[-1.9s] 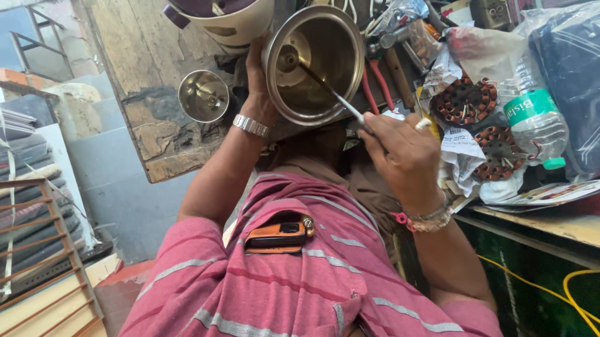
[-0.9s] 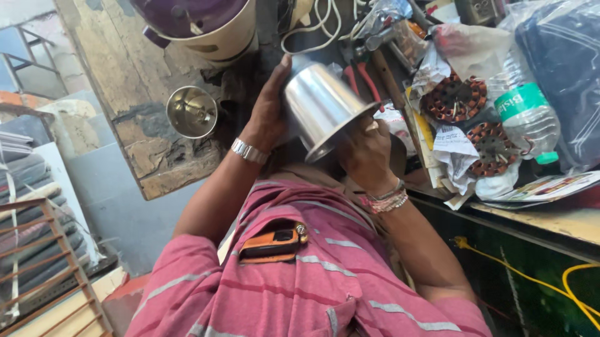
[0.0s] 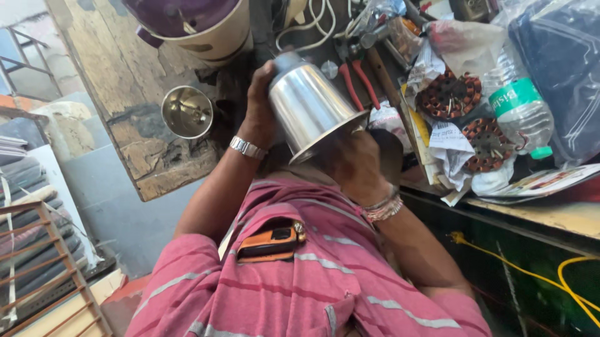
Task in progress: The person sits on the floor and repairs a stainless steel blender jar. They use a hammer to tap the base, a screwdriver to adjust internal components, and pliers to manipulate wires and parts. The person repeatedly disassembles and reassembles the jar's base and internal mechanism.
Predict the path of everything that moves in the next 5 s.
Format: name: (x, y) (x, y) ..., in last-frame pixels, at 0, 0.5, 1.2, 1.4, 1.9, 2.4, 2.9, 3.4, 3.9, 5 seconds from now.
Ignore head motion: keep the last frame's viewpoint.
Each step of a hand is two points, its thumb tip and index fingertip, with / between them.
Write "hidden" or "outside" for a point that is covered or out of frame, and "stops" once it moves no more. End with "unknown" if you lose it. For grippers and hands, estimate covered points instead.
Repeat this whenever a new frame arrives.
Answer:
large stainless steel blender jar: (311, 108) (313, 128) (385, 70) (373, 81) (322, 108) (269, 100) (254, 96) (261, 90) (259, 89) (294, 104)
metal blender blade with shaft: hidden hidden (320, 115) (320, 115) (320, 115) (320, 115) (320, 115) (316, 113) (337, 81) (352, 82)
left hand: (271, 67)/(295, 51) (248, 59)/(313, 52) (241, 93)/(306, 126) (259, 91)/(291, 93) (265, 86)/(296, 77) (233, 72)/(266, 74) (237, 77)/(272, 77) (238, 75)/(272, 76) (235, 74)/(270, 73) (312, 96)/(297, 66)
right hand: (325, 156)/(327, 149) (327, 159)/(334, 133) (385, 106)/(391, 99) (380, 116)/(377, 114) (338, 152)/(327, 138) (421, 146)/(425, 126) (376, 79)/(374, 66) (316, 124)/(326, 118) (340, 95)/(343, 86) (356, 91)/(355, 81)

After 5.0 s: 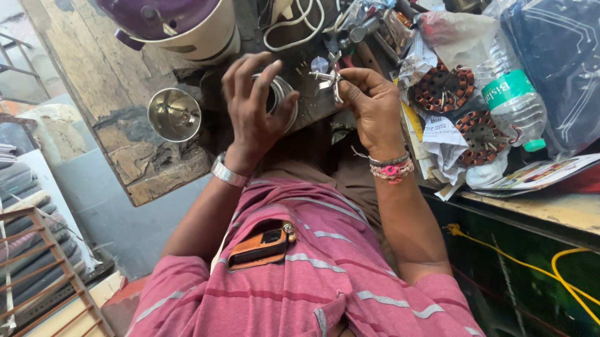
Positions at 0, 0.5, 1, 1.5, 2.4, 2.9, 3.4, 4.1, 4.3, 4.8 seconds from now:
metal blender blade with shaft: (331, 78) (328, 83) (326, 79) (320, 73) (308, 58) (313, 57) (309, 54) (306, 58) (301, 56) (291, 55)
red-handled pliers: (342, 56) (342, 56) (342, 56) (345, 62) (323, 104) (332, 101) (327, 104) (325, 107) (312, 109) (335, 107)
left hand: (296, 92)/(277, 62) (310, 88)/(313, 74) (312, 90)/(315, 76) (310, 80)/(305, 74) (292, 53)/(296, 74) (312, 64)/(302, 48) (313, 60)/(300, 59) (296, 39)/(295, 55) (294, 36)/(296, 56) (281, 29)/(289, 48)
right hand: (343, 83)/(342, 72) (337, 83)/(334, 82) (341, 77)/(335, 79) (343, 96)/(353, 80) (319, 146)/(313, 113) (320, 139)/(320, 125) (318, 143)/(316, 129) (323, 142)/(318, 115) (315, 146)/(311, 116) (328, 147)/(323, 113)

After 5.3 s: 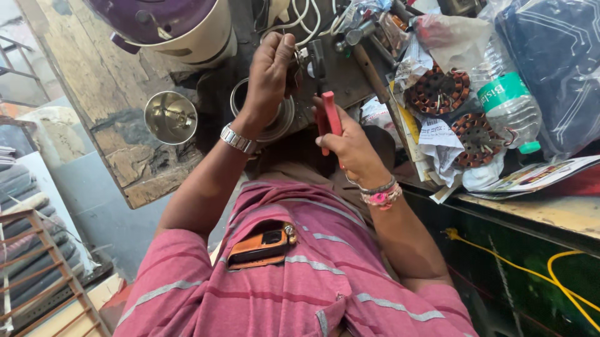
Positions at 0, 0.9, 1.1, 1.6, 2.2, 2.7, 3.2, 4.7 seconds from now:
metal blender blade with shaft: (298, 58) (310, 70) (307, 69) (292, 52) (324, 91) (331, 90) (321, 86) (281, 50)
red-handled pliers: (326, 98) (322, 113) (322, 114) (348, 113) (345, 73) stops
left hand: (290, 37)/(291, 55) (302, 48)/(299, 62) (299, 47)/(301, 66) (284, 31)/(286, 48) (316, 94)/(320, 83) (309, 79)/(311, 79) (320, 103)/(319, 78) (280, 63)/(275, 38)
right hand: (321, 142)/(318, 103) (321, 153)/(312, 130) (321, 151)/(312, 127) (349, 145)/(351, 121) (324, 102)/(329, 78) (332, 95)/(338, 84) (338, 93)/(323, 86) (338, 91)/(342, 82)

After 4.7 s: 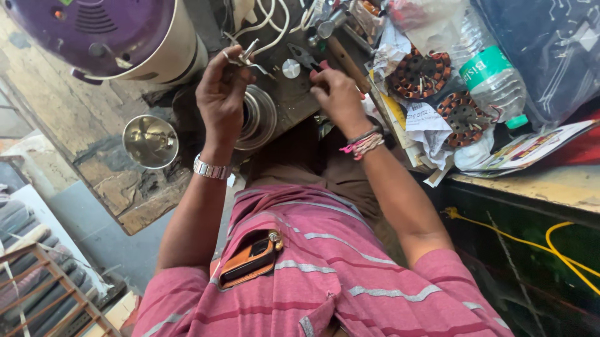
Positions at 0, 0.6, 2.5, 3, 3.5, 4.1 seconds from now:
metal blender blade with shaft: (244, 59) (246, 61) (277, 63) (276, 48) (277, 63) (271, 87)
left hand: (246, 72)/(235, 48) (249, 72)/(241, 50) (277, 76)/(276, 58) (274, 61)/(274, 42) (276, 78)/(275, 59) (276, 98)/(273, 82)
right hand: (312, 89)/(315, 80) (301, 115)/(310, 107) unknown

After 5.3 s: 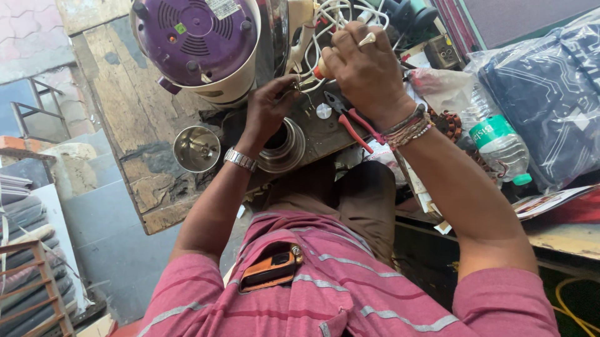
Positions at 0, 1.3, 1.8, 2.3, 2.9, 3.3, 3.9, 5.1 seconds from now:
large stainless steel blender jar: (278, 144) (278, 144) (274, 140) (316, 131) (326, 115) (312, 122) (291, 129) (282, 154)
metal blender blade with shaft: (298, 84) (296, 79) (294, 70) (295, 98) (349, 113) hidden hidden hidden
small yellow oil bottle with orange nozzle: (328, 67) (333, 118) (340, 119) stops
left hand: (297, 95)/(296, 78) (296, 86)/(298, 69) (292, 77)/(292, 59) (295, 109)/(299, 88) (332, 122)/(337, 116) (321, 134)/(322, 125) (304, 133)/(315, 110) (284, 155)/(302, 139)
right hand: (330, 68)/(332, 51) (325, 128)/(337, 109) (269, 150)/(284, 113) (366, 118)/(344, 108) (369, 114)/(350, 97) (372, 112)/(349, 100) (344, 121)/(347, 90) (340, 170)/(325, 148)

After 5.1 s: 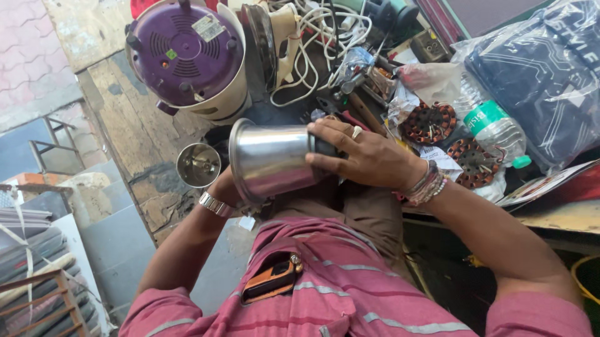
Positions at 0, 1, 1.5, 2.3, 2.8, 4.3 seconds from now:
large stainless steel blender jar: (281, 159) (276, 140) (299, 156) (300, 164) (420, 97) (271, 127)
left hand: (278, 160)/(295, 142) (281, 133)/(304, 121) (298, 157)/(308, 138) (319, 177)/(323, 152) (281, 140)/(277, 134) (279, 161)/(259, 151)
right hand: (334, 169)/(314, 148) (346, 145)/(349, 131) (340, 137)/(358, 101) (347, 138)/(356, 115) (485, 105)/(451, 83) (361, 75)/(374, 61)

